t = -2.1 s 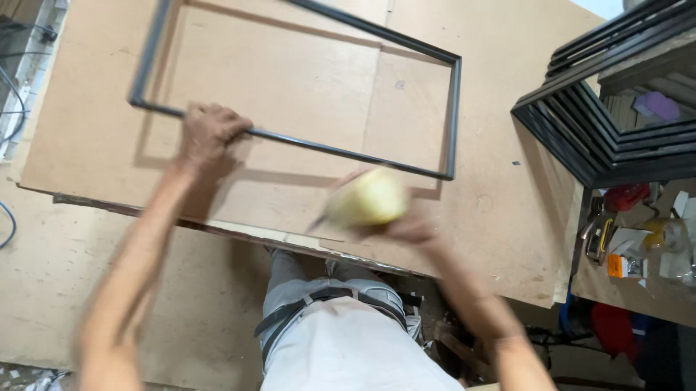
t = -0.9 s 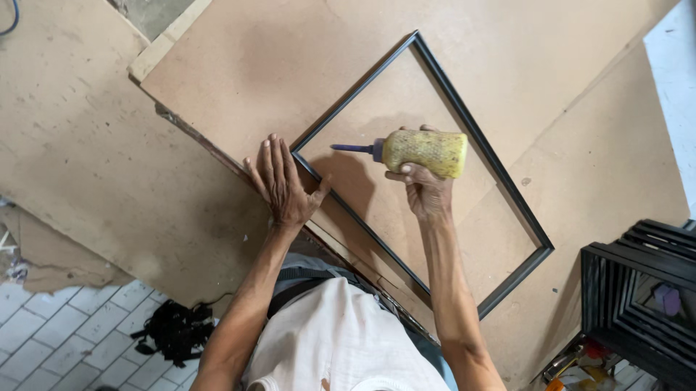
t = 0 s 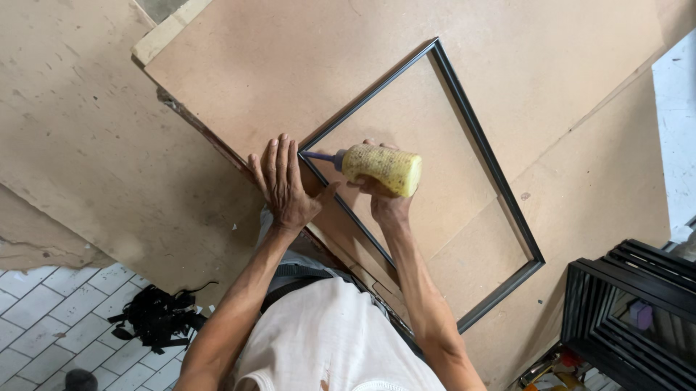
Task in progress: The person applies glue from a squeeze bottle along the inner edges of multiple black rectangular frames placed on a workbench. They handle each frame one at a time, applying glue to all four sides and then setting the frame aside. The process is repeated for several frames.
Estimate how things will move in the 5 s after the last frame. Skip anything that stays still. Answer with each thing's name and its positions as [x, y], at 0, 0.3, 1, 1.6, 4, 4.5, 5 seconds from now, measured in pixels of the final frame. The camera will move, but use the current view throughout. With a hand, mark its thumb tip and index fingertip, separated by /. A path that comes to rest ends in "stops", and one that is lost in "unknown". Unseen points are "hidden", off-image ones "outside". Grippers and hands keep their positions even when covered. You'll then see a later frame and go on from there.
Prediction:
yellow glue squeeze bottle with purple nozzle: [377, 168] [390, 161] [476, 86] [483, 106] [488, 363] [428, 211] [369, 120]
black rectangular frame: [422, 188] [420, 183] [422, 169] [421, 170] [397, 169] [434, 200] [433, 199]
left hand: [339, 183]/[291, 140] [338, 182]/[289, 140] [331, 177]/[285, 136] [333, 180]/[285, 135] [301, 165]/[265, 140] [314, 155]/[289, 119] [303, 153]/[292, 122]
right hand: [364, 179]/[385, 146] [377, 168]/[398, 139] [461, 92]/[481, 70] [455, 104]/[497, 85] [471, 362]/[489, 350] [420, 222]/[420, 205] [354, 137]/[365, 108]

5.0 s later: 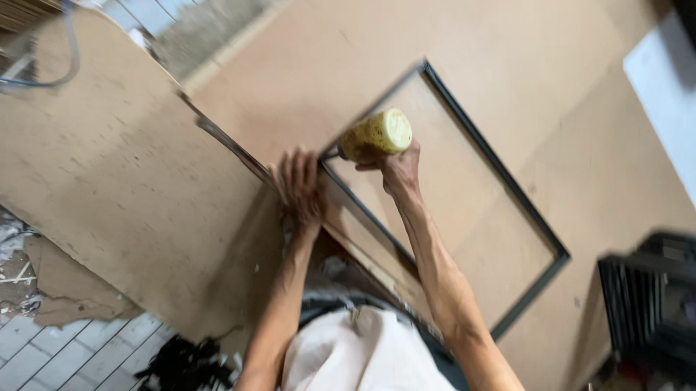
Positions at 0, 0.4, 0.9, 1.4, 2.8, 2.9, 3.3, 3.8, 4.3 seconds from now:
yellow glue squeeze bottle with purple nozzle: [376, 136] [467, 266] [562, 377] outside outside outside [530, 217] [402, 146] [395, 156]
black rectangular frame: [444, 206] [431, 198] [430, 205] [535, 93] [594, 80] [594, 80] [594, 80] [594, 80] hidden
black rectangular frame: hidden hidden hidden hidden [465, 179] [443, 202] [437, 194] [432, 187] [428, 183]
left hand: [322, 171]/[311, 149] [311, 173]/[301, 151] [365, 249]/[367, 217] [520, 200]/[545, 174] [429, 260]/[441, 255] [407, 256]/[422, 253] [365, 199]/[340, 163] [352, 179]/[309, 149] [353, 187]/[310, 158]
right hand: [365, 150]/[372, 127] [454, 270]/[464, 254] [548, 374]/[555, 364] outside outside outside/[654, 390] [513, 222]/[524, 203] [394, 156]/[395, 145] [383, 167]/[393, 138]

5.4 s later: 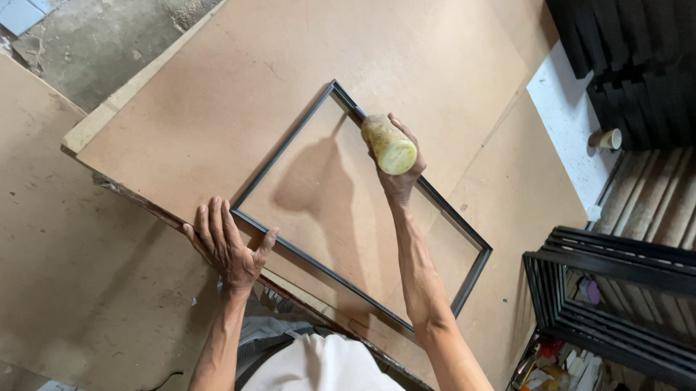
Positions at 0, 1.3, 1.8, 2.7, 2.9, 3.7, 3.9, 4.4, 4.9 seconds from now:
yellow glue squeeze bottle with purple nozzle: [388, 144] [483, 281] [456, 381] [377, 250] [311, 194] [401, 284] [430, 324] outside outside
black rectangular frame: [361, 212] [355, 219] [358, 222] [365, 230] [362, 221] [370, 225] [359, 223] [418, 211] [530, 149]
left hand: [276, 229]/[223, 202] [242, 222]/[185, 195] unknown
right hand: [365, 146]/[393, 121] [475, 277]/[492, 269] [448, 372]/[469, 358] [372, 268]/[371, 240] [307, 214]/[310, 181] [389, 294]/[397, 273] [419, 329]/[430, 310] outside outside

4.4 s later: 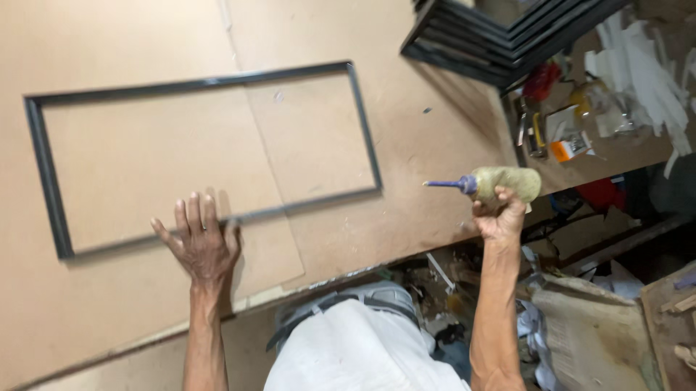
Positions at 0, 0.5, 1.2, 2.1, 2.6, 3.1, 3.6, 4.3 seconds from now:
yellow glue squeeze bottle with purple nozzle: [503, 185] [521, 222] [557, 239] [288, 116] [336, 120] [350, 97] [355, 111] [369, 121]
black rectangular frame: [212, 152] outside outside hidden hidden hidden hidden hidden
black rectangular frame: hidden hidden outside [210, 206] stops
large brown fiberboard sheet: [109, 130] [109, 130] [109, 130] [81, 157] [80, 126] [101, 123] [85, 127] [56, 134]
left hand: [241, 224]/[213, 196] [400, 1]/outside [385, 17]/[376, 5] [56, 301]/[13, 328] outside outside unknown
right hand: [498, 189]/[503, 191] [526, 224]/[526, 215] [561, 246]/[559, 223] [296, 129]/[268, 115] [337, 129]/[320, 110] [351, 106]/[354, 94] [354, 121]/[343, 105] [368, 129]/[360, 110]

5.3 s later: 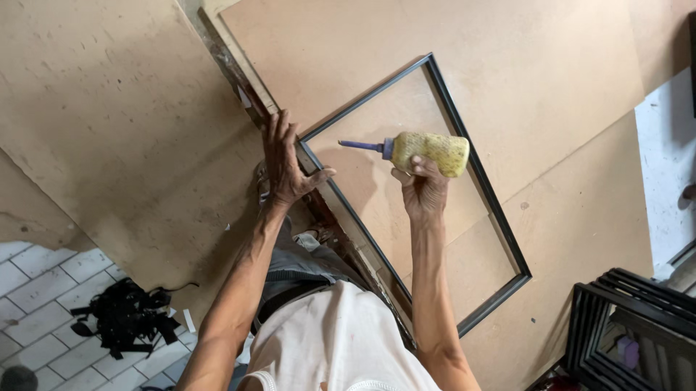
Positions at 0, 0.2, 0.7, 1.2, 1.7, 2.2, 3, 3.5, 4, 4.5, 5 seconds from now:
yellow glue squeeze bottle with purple nozzle: [426, 153] [405, 142] [387, 150] [434, 135] [492, 94] [491, 177] [534, 298] [456, 346] [458, 371] [398, 211] [357, 136]
black rectangular frame: [419, 198] [418, 198] [414, 194] [415, 186] [418, 185] [425, 191] [421, 201] [416, 199] [410, 198] [433, 199] [431, 204]
left hand: [335, 167]/[298, 118] [342, 165]/[308, 122] [340, 168]/[309, 128] [335, 173]/[307, 137] [331, 178]/[305, 142] [330, 168]/[301, 130] [314, 158]/[282, 112] [299, 154]/[269, 121] [296, 146]/[257, 113] [295, 140]/[300, 122] [297, 144]/[299, 129]
right hand: [415, 162]/[417, 147] [395, 150]/[400, 134] [372, 165]/[389, 130] [417, 139]/[437, 117] [467, 95]/[491, 79] [470, 170]/[505, 157] [525, 288]/[554, 290] [444, 335]/[475, 330] [445, 366]/[461, 356] [384, 224]/[396, 198] [343, 150]/[365, 126]

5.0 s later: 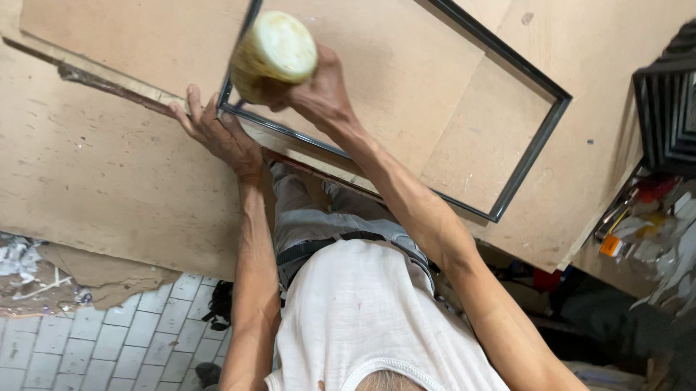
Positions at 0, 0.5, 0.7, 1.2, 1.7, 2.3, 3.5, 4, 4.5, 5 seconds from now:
yellow glue squeeze bottle with purple nozzle: [272, 58] [454, 170] [497, 199] [579, 246] [565, 250] [567, 280] [643, 299] [553, 99] outside [336, 19]
black rectangular frame: [391, 87] [398, 85] [398, 76] outside outside outside hidden hidden hidden hidden
black rectangular frame: hidden hidden hidden hidden hidden outside [463, 33] [463, 33] [422, 17] [395, 10]
left hand: [222, 108]/[215, 90] [204, 105]/[195, 88] [224, 114]/[188, 91] [402, 68]/[407, 40] outside outside outside [328, 96]/[321, 54] [297, 91]/[286, 69] [292, 89]/[232, 60]
right hand: [267, 86]/[274, 39] [441, 174]/[449, 157] [482, 203]/[493, 186] [576, 246]/[576, 243] [570, 255]/[570, 241] [570, 286]/[572, 274] [642, 301]/[652, 284] [542, 102]/[542, 99] [404, 19]/[406, 3] [331, 37]/[328, 15]

